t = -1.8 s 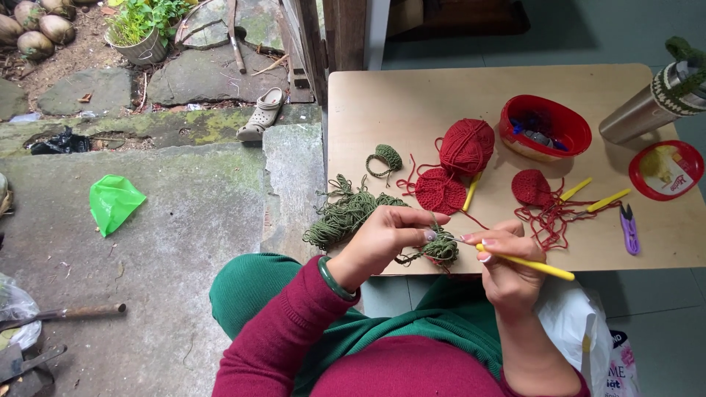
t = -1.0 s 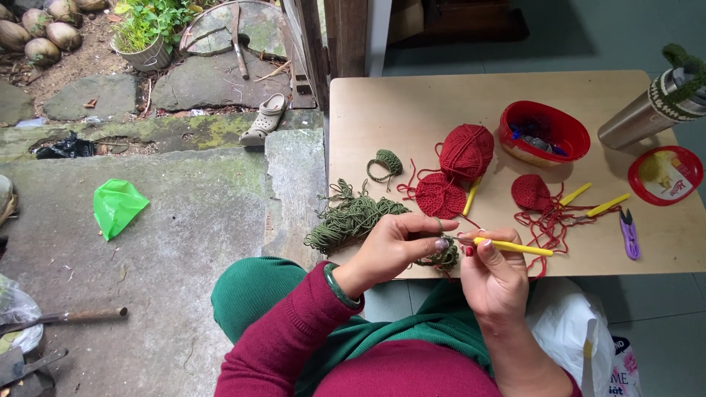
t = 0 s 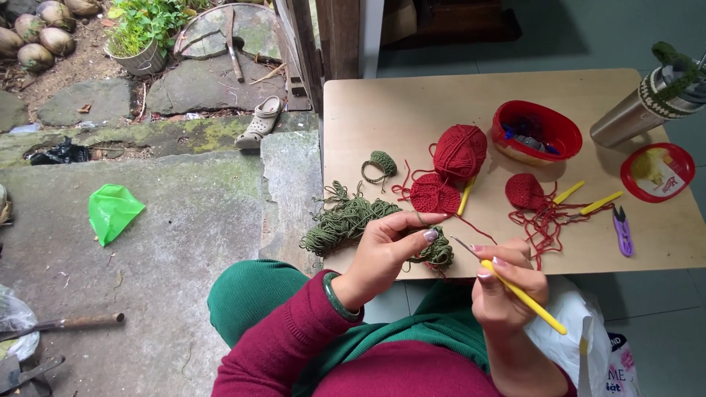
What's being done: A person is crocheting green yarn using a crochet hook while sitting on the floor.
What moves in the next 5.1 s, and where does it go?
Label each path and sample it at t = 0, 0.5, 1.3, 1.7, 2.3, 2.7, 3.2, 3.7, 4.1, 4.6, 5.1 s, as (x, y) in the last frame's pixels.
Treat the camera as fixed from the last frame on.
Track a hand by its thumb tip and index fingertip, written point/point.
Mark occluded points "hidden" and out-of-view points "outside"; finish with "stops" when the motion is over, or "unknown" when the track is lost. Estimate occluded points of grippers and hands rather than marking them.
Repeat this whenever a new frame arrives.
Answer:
yellow-handled crochet hook: (514, 289) (510, 279) (511, 273) (498, 278) (484, 267) (502, 263) (511, 246) (495, 270) (501, 246) (519, 264) (507, 288)
left hand: (433, 235)/(443, 218) (437, 241)/(445, 227) (443, 248)/(445, 233) (443, 248)/(448, 229) (434, 243)/(437, 214) (437, 237)/(442, 206) (441, 242)/(447, 212) (428, 240)/(438, 218) (437, 246)/(442, 228) (435, 245)/(442, 232) (430, 237)/(439, 228)
right hand: (485, 269)/(500, 271) (480, 263)/(494, 263) (478, 257)/(483, 255) (470, 262)/(475, 260) (456, 251)/(463, 248) (474, 257)/(480, 251) (498, 247)/(493, 243) (460, 253)/(464, 251) (486, 249)/(484, 241) (485, 259)/(484, 257) (460, 267)/(467, 262)

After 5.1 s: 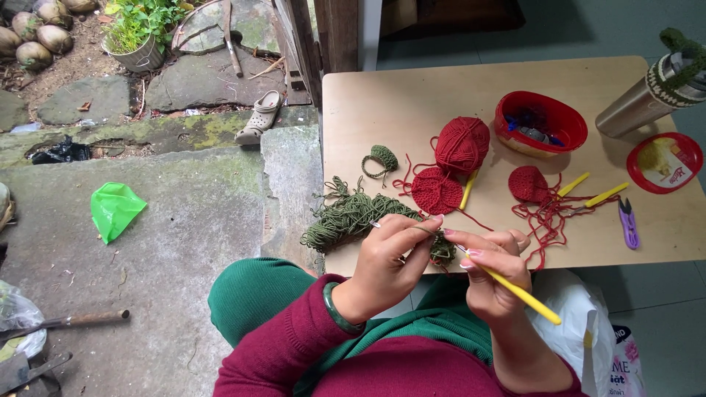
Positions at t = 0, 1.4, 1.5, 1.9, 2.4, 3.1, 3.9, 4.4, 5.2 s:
yellow-handled crochet hook: (510, 286) (498, 269) (491, 277) (491, 265) (492, 267) (485, 279) (496, 260) (491, 239) (495, 242)
green crochet piece in progress: (440, 249) (440, 255) (440, 255) (433, 266) (436, 270) (434, 266) (435, 264) (453, 268) (444, 253)
left hand: (431, 234)/(440, 225) (442, 252)/(444, 215) (443, 252)/(445, 211) (436, 261)/(433, 186) (439, 260)/(431, 183) (443, 270)/(439, 189) (438, 272)/(446, 202) (426, 227)/(424, 223) (439, 248)/(450, 216)
right hand: (461, 264)/(468, 259) (470, 262)/(471, 256) (459, 269)/(461, 264) (465, 262)/(467, 256) (460, 260)/(468, 255) (454, 266)/(459, 261) (468, 259)/(473, 253) (482, 242)/(478, 239) (467, 240)/(465, 235)

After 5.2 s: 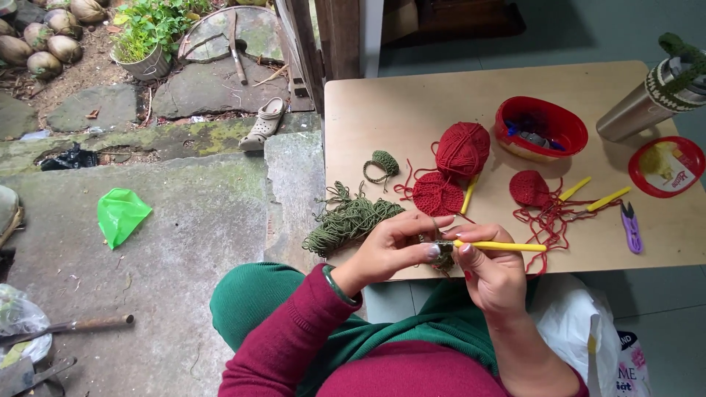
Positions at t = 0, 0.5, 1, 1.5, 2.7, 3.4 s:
yellow-handled crochet hook: (493, 245) (477, 280) (495, 271) (506, 270) (507, 286) (520, 263)
green crochet piece in progress: (442, 256) (434, 252) (436, 258) (436, 253) (438, 258) (431, 272)
left hand: (437, 251)/(447, 219) (439, 242)/(434, 205) (444, 247)/(441, 210) (435, 247)/(440, 216) (438, 256)/(449, 217) (423, 272)/(457, 244)
right hand: (466, 244)/(463, 238) (440, 252)/(451, 250) (463, 256)/(469, 253) (475, 260)/(478, 259) (470, 268)/(486, 271) (499, 271)/(498, 265)

